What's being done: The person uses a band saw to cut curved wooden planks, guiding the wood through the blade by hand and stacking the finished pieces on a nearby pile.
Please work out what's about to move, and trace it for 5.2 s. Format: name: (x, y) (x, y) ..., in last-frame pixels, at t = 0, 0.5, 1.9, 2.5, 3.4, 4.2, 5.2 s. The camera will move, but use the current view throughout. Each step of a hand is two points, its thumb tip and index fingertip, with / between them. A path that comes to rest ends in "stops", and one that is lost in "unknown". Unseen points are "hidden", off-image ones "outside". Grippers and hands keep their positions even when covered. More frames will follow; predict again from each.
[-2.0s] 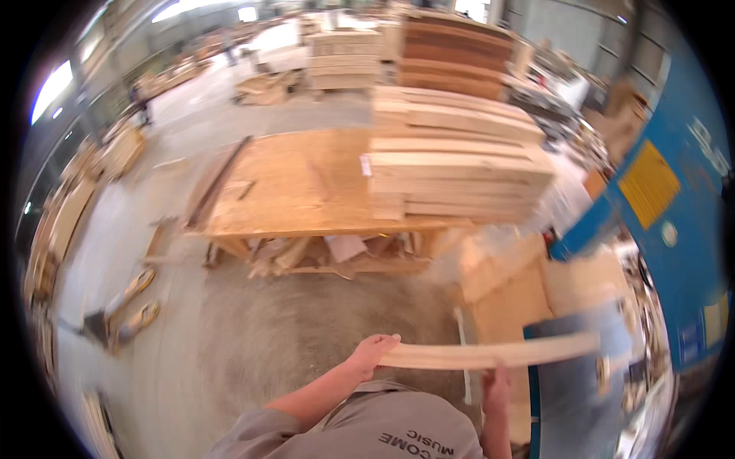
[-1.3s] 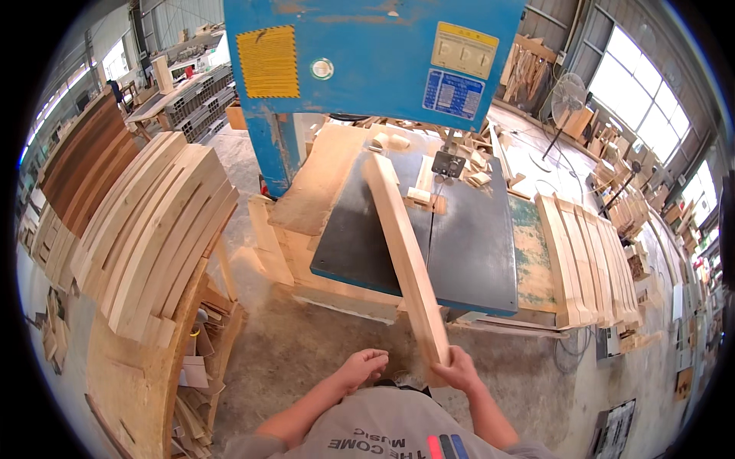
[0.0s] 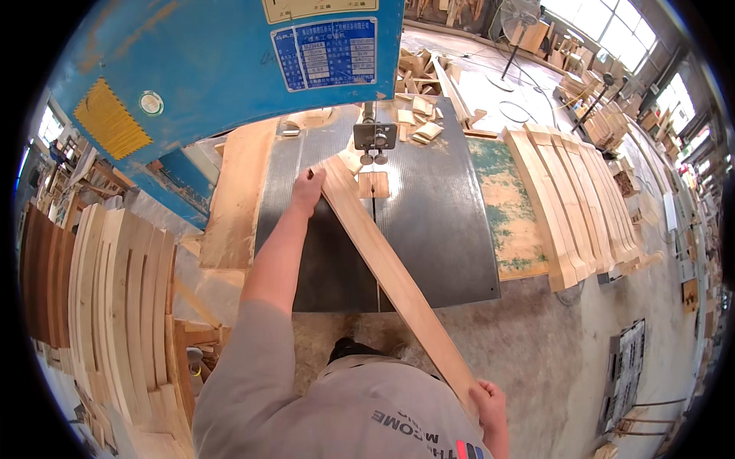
curved light wooden plank: (396, 281) (408, 296) (428, 275) (428, 279) (412, 280) (384, 275) (359, 261)
left hand: (324, 171)/(322, 172) (336, 193)/(335, 194) (348, 179)/(349, 181) (350, 176)/(350, 178) (352, 168)/(353, 170) (358, 157)/(359, 160) (339, 136)/(342, 139)
right hand: (471, 391)/(475, 384) (498, 399)/(492, 400) (518, 367)/(509, 373) (515, 368)/(506, 373) (484, 395)/(476, 399) (424, 415)/(415, 425) (404, 398)/(390, 399)

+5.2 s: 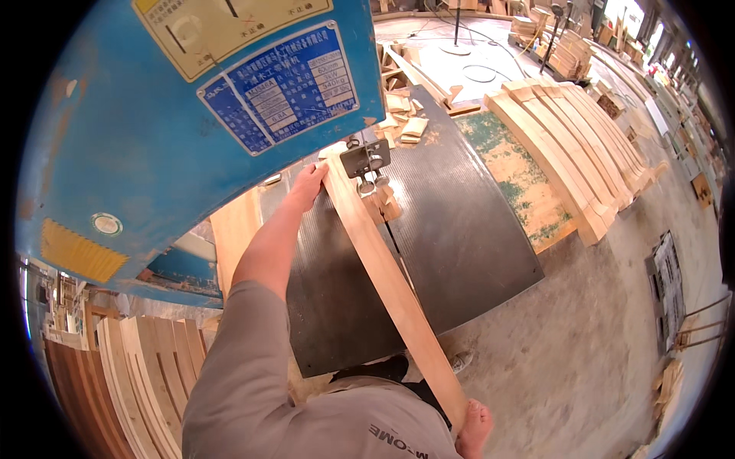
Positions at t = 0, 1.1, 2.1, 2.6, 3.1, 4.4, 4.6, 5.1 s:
curved light wooden plank: (394, 289) (481, 354) (579, 315) (603, 251) (609, 229) (608, 187) (595, 168) (594, 170)
left hand: (325, 163)/(329, 165) (405, 288)/(372, 272) (593, 289)/(604, 290) (595, 209)/(604, 193) (607, 238)/(610, 215) (626, 217)/(629, 203) (627, 235)/(624, 225) (599, 286)/(592, 280)
right hand: (480, 403)/(466, 408) (563, 394)/(557, 398) (571, 418)/(564, 414) (622, 337)/(622, 339) (637, 311)/(638, 312) (635, 255)/(632, 255) (633, 224)/(630, 223) (632, 224)/(622, 227)

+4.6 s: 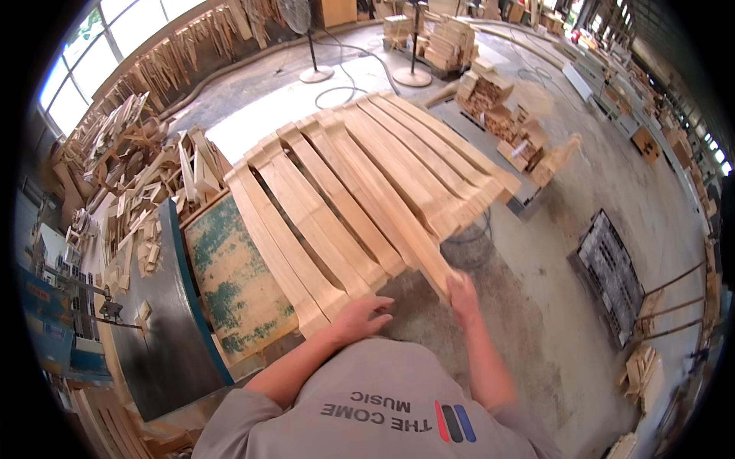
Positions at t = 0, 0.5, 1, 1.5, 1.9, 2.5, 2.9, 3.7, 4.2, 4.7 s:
curved light wooden plank: (388, 207) (391, 209) (398, 195) hidden hidden hidden hidden hidden hidden hidden
left hand: (388, 319)/(389, 302) (345, 384)/(339, 375) (336, 405)/(326, 392) (281, 457)/(276, 449) outside outside outside unknown
right hand: (448, 278)/(451, 273) (449, 278)/(441, 279) (444, 309)/(441, 311) (342, 386)/(351, 389) (278, 402)/(285, 400) (204, 425)/(208, 422) (221, 405)/(225, 404) (196, 422)/(201, 418) (209, 433)/(215, 428) (228, 436)/(231, 432)

